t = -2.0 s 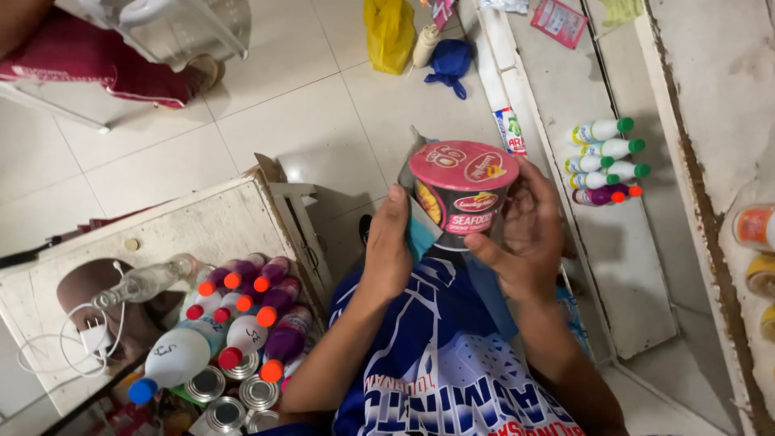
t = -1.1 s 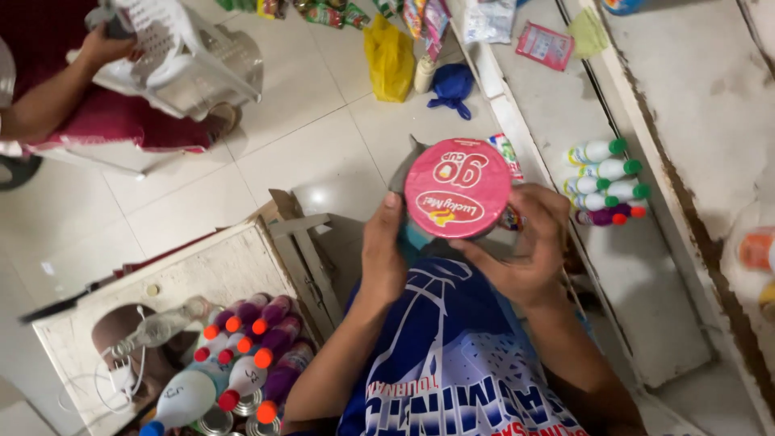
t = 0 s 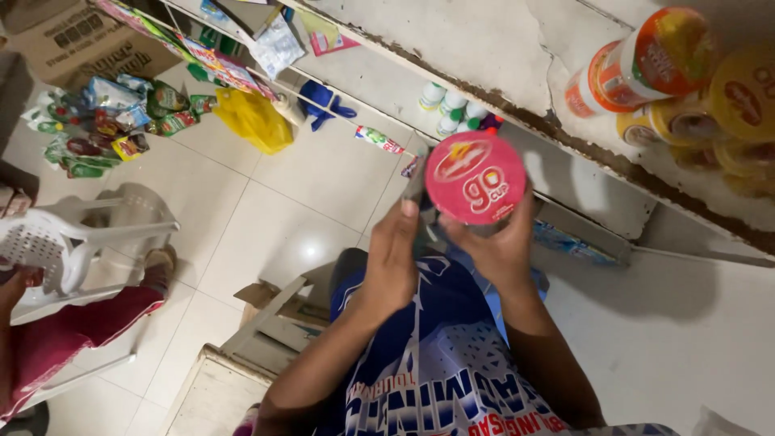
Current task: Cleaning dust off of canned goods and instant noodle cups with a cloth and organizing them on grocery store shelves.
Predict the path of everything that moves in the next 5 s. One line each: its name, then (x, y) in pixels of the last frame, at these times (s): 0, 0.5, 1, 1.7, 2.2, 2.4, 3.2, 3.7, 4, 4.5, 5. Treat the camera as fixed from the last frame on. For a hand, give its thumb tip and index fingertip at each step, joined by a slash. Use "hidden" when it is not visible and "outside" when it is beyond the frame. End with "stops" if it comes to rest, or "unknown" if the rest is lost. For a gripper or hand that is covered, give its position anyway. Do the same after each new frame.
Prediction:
pink-lidded instant noodle cup: (476, 182) (429, 170) (438, 146) (462, 176) (498, 187) (502, 173) (491, 189) (489, 178) (490, 172) (471, 175) (447, 178)
blue and gray cleaning cloth: (420, 206) (375, 185) (415, 173) (432, 135) (448, 162) (457, 163) (434, 204) (436, 197) (404, 185) (407, 181) (407, 201)
left hand: (415, 197)/(438, 167) (438, 215)/(421, 159) (475, 217)/(467, 159) (456, 176)/(437, 130) (503, 205)/(498, 152) (485, 215)/(484, 166) (444, 175)/(468, 172) (432, 175)/(455, 159) (379, 161)/(401, 141) (375, 159)/(404, 169) (397, 150)/(424, 164)
right hand: (437, 222)/(492, 168) (406, 217)/(440, 142) (461, 230)/(466, 146) (430, 207)/(465, 141) (455, 211)/(488, 160) (459, 216)/(521, 144) (459, 230)/(501, 177) (511, 178)/(508, 148) (532, 174)/(508, 152) (497, 186)/(499, 152) (481, 172)/(472, 143)

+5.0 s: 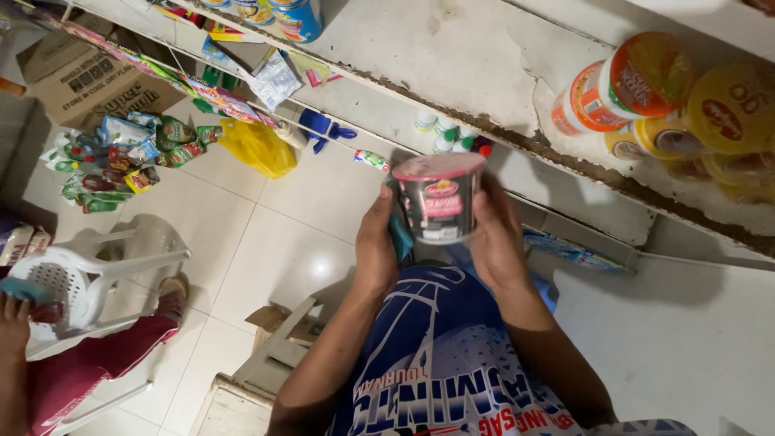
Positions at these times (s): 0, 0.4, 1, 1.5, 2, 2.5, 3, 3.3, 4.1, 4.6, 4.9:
pink-lidded instant noodle cup: (438, 199) (467, 182) (487, 167) (475, 170) (454, 168) (428, 123) (500, 31) (522, 1) (527, 1) (523, 8) (484, 10)
blue and gray cleaning cloth: (398, 224) (416, 203) (429, 177) (402, 153) (387, 159) (372, 141) (365, 89) (357, 95) (352, 103) (356, 107) (348, 108)
left hand: (385, 175)/(415, 185) (402, 168)/(425, 184) (419, 146)/(439, 158) (404, 114)/(413, 136) (388, 124)/(405, 142) (368, 105)/(390, 120) (355, 52)/(372, 70) (343, 62)/(375, 84) (335, 76)/(361, 98) stops
right hand: (472, 194)/(464, 161) (513, 174)/(489, 160) (441, 208)/(512, 154) (469, 199)/(499, 180) (497, 199)/(475, 177) (380, 158)/(465, 140) (462, 50)/(517, 40) (486, 28)/(540, 28) (489, 19)/(540, 25) (479, 45)/(528, 45) (434, 103)/(479, 99)

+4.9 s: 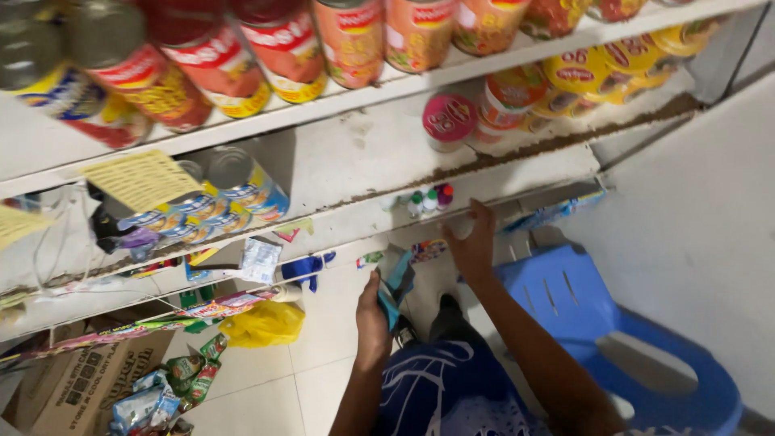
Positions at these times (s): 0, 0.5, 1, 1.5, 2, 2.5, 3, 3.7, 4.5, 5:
blue and gray cleaning cloth: (394, 286) (425, 311) outside outside outside outside outside outside outside outside
left hand: (372, 276)/(388, 269) (402, 294)/(419, 290) outside outside outside outside outside outside outside outside
right hand: (443, 228)/(472, 201) (461, 312)/(475, 287) outside outside outside outside outside outside outside outside

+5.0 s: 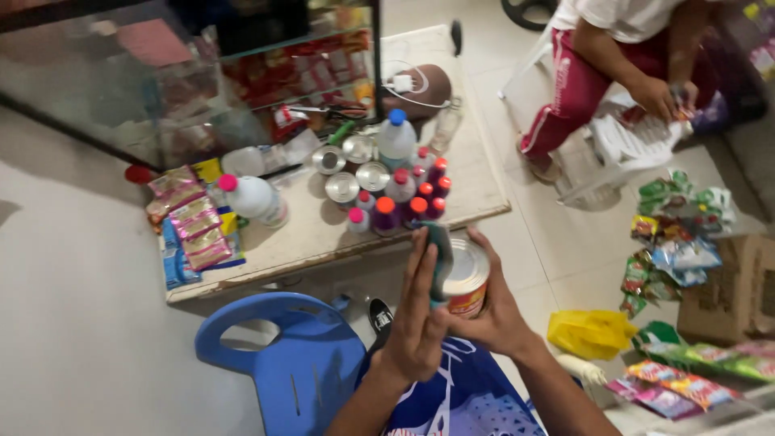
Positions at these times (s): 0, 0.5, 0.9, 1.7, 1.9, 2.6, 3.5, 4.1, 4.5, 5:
blue and gray cleaning cloth: (437, 260) (599, 290) (709, 332) outside outside outside outside outside outside outside
can with red and yellow label: (461, 279) (662, 313) outside outside outside outside outside outside outside outside
left hand: (441, 305)/(434, 247) (582, 318)/(610, 292) (685, 358)/(727, 336) outside outside outside outside outside outside outside
right hand: (439, 317)/(472, 234) (527, 325)/(580, 271) (613, 333)/(680, 314) (728, 411)/outside (721, 421)/outside outside outside outside outside outside

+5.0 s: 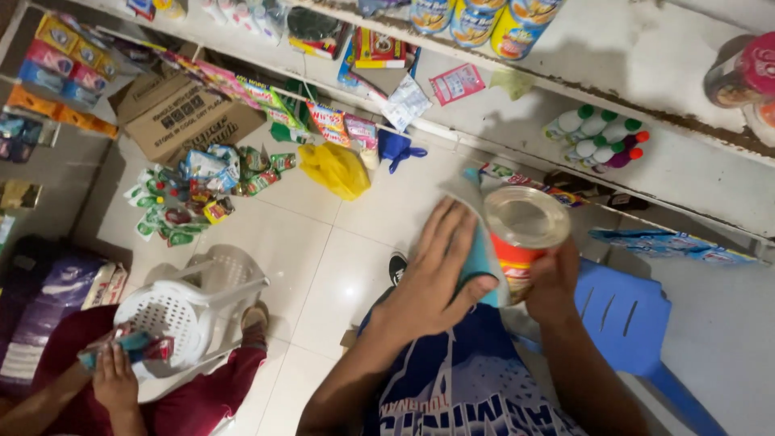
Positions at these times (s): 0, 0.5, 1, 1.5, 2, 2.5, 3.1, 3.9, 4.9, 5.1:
blue and gray cleaning cloth: (477, 246) (465, 268) (474, 290) (485, 268) (475, 267) (475, 272) (480, 265) (449, 250) (462, 250) (455, 216)
can with red and yellow label: (523, 237) (502, 245) (492, 248) (520, 237) (505, 253) (515, 256) (539, 265) (511, 255) (540, 243) (538, 240)
left hand: (496, 281)/(476, 207) (485, 291)/(474, 201) (467, 281)/(477, 198) (464, 295)/(474, 207) (468, 278)/(476, 202) (468, 280)/(485, 210) (470, 267)/(493, 207) (443, 224)/(462, 204) (448, 236)/(472, 213) (440, 248)/(467, 198)
right hand: (536, 257)/(535, 219) (490, 298)/(518, 206) (486, 303)/(508, 215) (509, 275)/(531, 197) (491, 305)/(511, 220) (487, 304)/(543, 222) (469, 294)/(530, 224) (464, 292)/(550, 210) (495, 273)/(585, 208) (495, 266)/(574, 199)

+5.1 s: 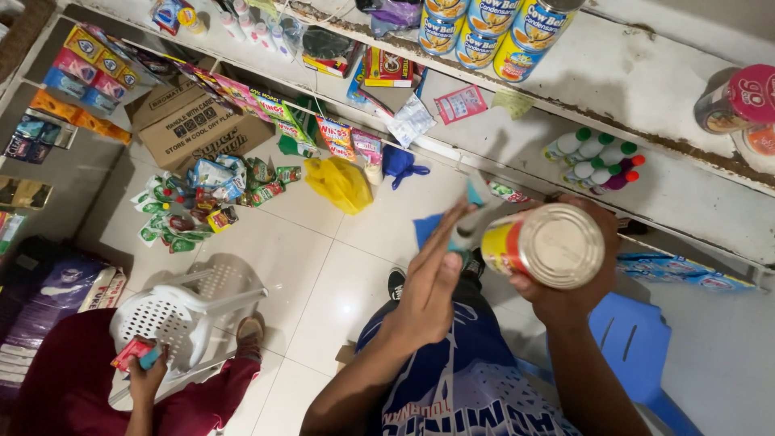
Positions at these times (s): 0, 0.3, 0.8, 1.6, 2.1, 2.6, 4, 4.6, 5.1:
blue and gray cleaning cloth: (464, 222) (489, 258) (489, 242) (461, 254) (461, 284) (478, 259) (500, 212) (506, 213) (506, 217)
can with red and yellow label: (545, 246) (538, 254) (509, 274) (499, 256) (484, 268) (519, 249) (496, 260) (502, 264) (494, 261)
left hand: (450, 253)/(475, 205) (460, 286)/(502, 235) (461, 273)/(490, 204) (459, 275)/(463, 199) (429, 268)/(476, 213) (504, 290)/(481, 208) (525, 307)/(488, 212) (523, 310)/(499, 208) (520, 304)/(493, 218)
right hand: (502, 272)/(580, 205) (493, 286)/(562, 210) (475, 316)/(515, 233) (493, 303)/(533, 206) (467, 324)/(516, 230) (507, 303)/(549, 208) (530, 278)/(525, 217) (554, 276)/(530, 219) (546, 271)/(519, 222)

